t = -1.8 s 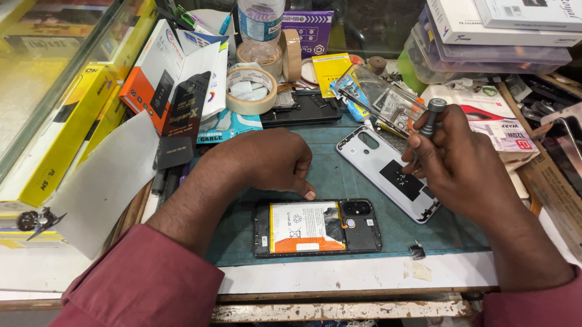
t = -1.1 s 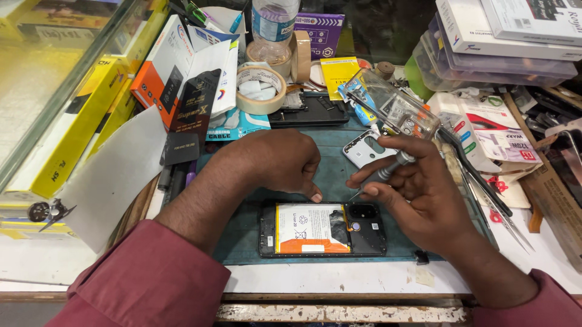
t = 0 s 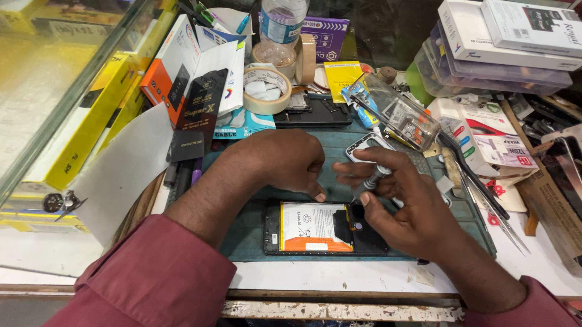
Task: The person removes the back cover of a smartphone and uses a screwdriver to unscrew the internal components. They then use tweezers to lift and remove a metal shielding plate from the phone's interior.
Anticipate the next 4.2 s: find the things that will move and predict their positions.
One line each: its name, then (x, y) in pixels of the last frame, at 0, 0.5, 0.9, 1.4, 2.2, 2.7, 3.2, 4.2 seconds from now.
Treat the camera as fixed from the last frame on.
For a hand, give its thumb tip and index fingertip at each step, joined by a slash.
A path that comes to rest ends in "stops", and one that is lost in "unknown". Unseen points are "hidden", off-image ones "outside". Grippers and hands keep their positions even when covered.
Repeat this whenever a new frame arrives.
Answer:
grey precision screwdriver: (372, 182) (373, 180) (376, 179) (376, 178) (376, 180) (376, 180) (379, 176) (435, 144)
right hand: (364, 197)/(357, 151) (388, 190)/(366, 143) (372, 193)/(369, 143) (384, 188)/(369, 140) (390, 191)/(366, 144) (376, 197)/(367, 147) (373, 191)/(379, 129) (429, 152)/(440, 151)

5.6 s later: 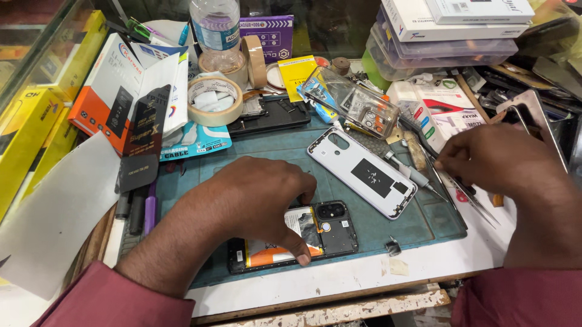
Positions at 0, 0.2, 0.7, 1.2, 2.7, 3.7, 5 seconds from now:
thin metal pry tool: hidden hidden (452, 121) (436, 111) (414, 140) (410, 143) (392, 183)
opened smartphone with orange battery: (293, 237) (292, 238) (291, 236) (288, 223) (284, 217) (284, 216) (278, 214)
left hand: (298, 267)/(300, 204) (298, 268)/(308, 204) (297, 264)/(303, 210) (293, 254)/(306, 183) (311, 230)/(305, 185) (310, 237)/(304, 190) (295, 240)/(292, 186)
right hand: (444, 168)/(450, 165) (433, 172)/(448, 181) (447, 149)/(465, 145) (441, 114)/(457, 67) (368, 159)/(357, 167) (363, 172)/(355, 178) (343, 223)/(344, 219)

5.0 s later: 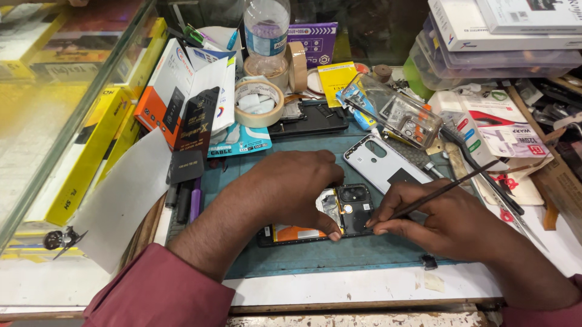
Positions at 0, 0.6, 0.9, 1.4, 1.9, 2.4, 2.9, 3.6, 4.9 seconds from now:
thin metal pry tool: (435, 193) (435, 294) (435, 283) (433, 264) (432, 243) (425, 242) (428, 244) (434, 237) (500, 209)
black shielding plate: (356, 210) (356, 210) (356, 209) (353, 207) (359, 207) (358, 208) (358, 208) (361, 208) (409, 175)
left hand: (331, 242)/(330, 189) (333, 250)/(327, 191) (341, 248)/(321, 199) (344, 236)/(319, 198) (347, 235)/(320, 199) (345, 244)/(323, 199) (348, 246)/(327, 197) (341, 253)/(332, 195) (332, 243)/(335, 189)
right hand: (380, 230)/(381, 225) (401, 266)/(385, 251) (401, 276)/(390, 256) (401, 269)/(388, 250) (376, 239)/(389, 207) (369, 241)/(368, 188) (373, 240)/(397, 208) (374, 237)/(402, 201) (422, 201)/(455, 174)

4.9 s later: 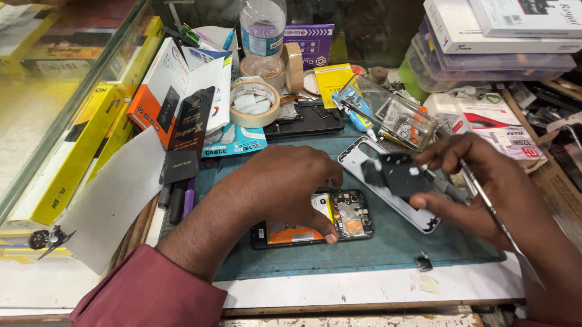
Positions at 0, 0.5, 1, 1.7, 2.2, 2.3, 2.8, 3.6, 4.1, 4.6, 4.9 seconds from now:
thin metal pry tool: (493, 211) (479, 198) (478, 198) (474, 198) (474, 201) (474, 200) (473, 201) (480, 194) stops
black shielding plate: (404, 176) (408, 166) (408, 164) (405, 163) (404, 164) (403, 165) (404, 165) (412, 157) stops
left hand: (327, 245)/(330, 191) (324, 206)/(327, 194) (331, 203)/(331, 201) (328, 204)/(326, 201) (331, 208)/(323, 204) (329, 206)/(323, 204) (329, 209)/(323, 207) (328, 195)/(330, 193) (328, 199)/(327, 199) (329, 196)/(329, 197) (332, 209)/(328, 202)
right hand: (417, 203)/(449, 176) (417, 192)/(439, 159) (414, 191)/(443, 160) (411, 191)/(439, 157) (410, 192)/(442, 159) (411, 193)/(443, 160) (411, 194)/(443, 161) (416, 184)/(445, 152) stops

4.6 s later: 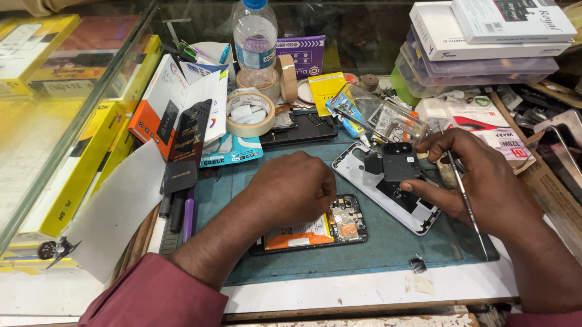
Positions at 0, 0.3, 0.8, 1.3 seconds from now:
black shielding plate: (400, 163) (402, 159) (409, 155) (407, 157)
small round fingerprint sensor with flex cable: hidden hidden (343, 216) (366, 188)
left hand: (324, 201)/(324, 202) (327, 213)/(323, 207) (332, 209)/(330, 203) (351, 181)/(351, 179)
right hand: (407, 191)/(427, 153) (409, 188)/(431, 152) (414, 182)/(443, 151) (413, 184)/(440, 154)

